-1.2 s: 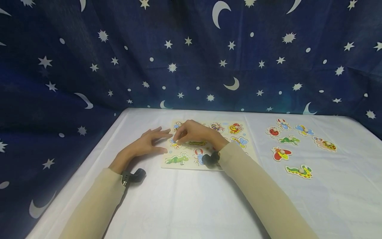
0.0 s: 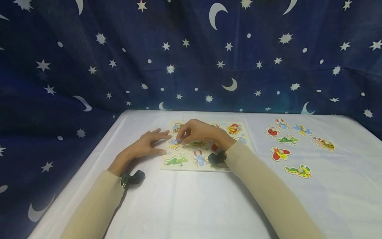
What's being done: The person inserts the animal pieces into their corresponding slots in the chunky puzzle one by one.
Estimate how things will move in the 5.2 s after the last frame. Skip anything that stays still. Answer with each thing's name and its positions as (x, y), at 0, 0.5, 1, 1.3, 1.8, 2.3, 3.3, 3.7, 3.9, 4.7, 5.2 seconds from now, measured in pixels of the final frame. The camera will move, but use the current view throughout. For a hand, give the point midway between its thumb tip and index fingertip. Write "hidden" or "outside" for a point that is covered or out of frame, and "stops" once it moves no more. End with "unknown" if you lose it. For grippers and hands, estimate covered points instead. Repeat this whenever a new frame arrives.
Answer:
right hand: (180, 143) (194, 139) (213, 138) (228, 138) (252, 142) (272, 148) (304, 167) (305, 170) (304, 171) stops

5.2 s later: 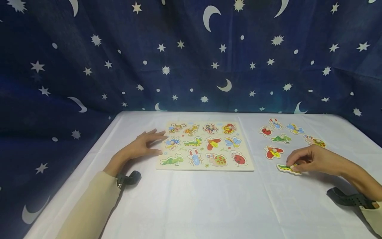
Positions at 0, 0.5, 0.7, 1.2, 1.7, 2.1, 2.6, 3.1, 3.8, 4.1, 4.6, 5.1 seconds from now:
green and yellow caterpillar puzzle piece: (289, 169) (286, 165) (281, 161) (267, 154) (250, 149) (237, 146) (225, 144) (214, 142) (198, 142) (194, 142) stops
right hand: (294, 169) (290, 165) (285, 161) (271, 153) (253, 149) (241, 146) (229, 143) (217, 142) (201, 141) (198, 141) (194, 143) (193, 143)

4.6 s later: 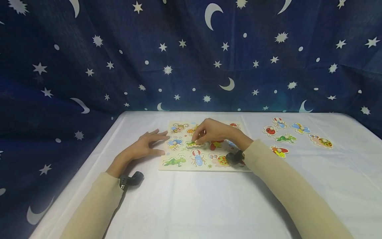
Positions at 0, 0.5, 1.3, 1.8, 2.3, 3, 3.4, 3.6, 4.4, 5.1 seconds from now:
right hand: (196, 143) (196, 144) (196, 144) (196, 144) (196, 144) (220, 134) (236, 133) (242, 135) (270, 146) (279, 149)

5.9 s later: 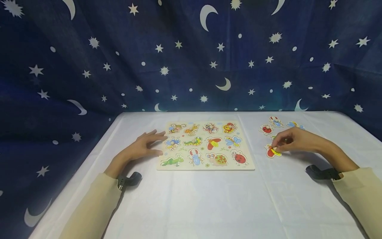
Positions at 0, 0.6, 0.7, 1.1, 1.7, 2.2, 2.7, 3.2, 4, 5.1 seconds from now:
red and yellow firefly puzzle piece: (274, 151) (273, 151) (273, 151) (273, 151) (269, 147) (259, 143) (248, 142) (236, 141) (221, 141) (212, 144)
right hand: (277, 150) (276, 151) (276, 151) (276, 150) (272, 146) (261, 142) (249, 140) (238, 139) (223, 138) (214, 142)

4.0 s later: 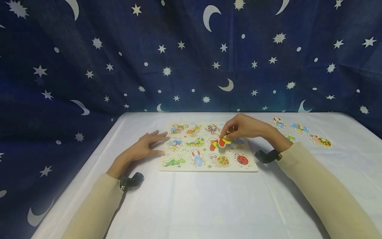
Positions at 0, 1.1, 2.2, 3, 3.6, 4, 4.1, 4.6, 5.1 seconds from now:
red and yellow firefly puzzle piece: (224, 142) (215, 145) stops
right hand: (225, 139) (216, 143) (216, 144) (237, 135) (264, 126) (281, 121) (286, 121) (300, 124) (303, 128)

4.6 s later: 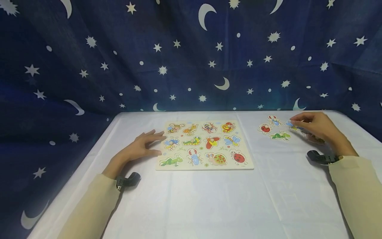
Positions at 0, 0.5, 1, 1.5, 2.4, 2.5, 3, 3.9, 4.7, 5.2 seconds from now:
blue butterfly puzzle piece: (293, 125) (294, 125) (294, 126) (293, 123) (272, 116) (268, 115) (256, 117) (236, 129) (231, 139) (230, 141)
right hand: (294, 122) (298, 126) (298, 126) (297, 123) (276, 115) (274, 115) (261, 117) (241, 128) (235, 138) (235, 140)

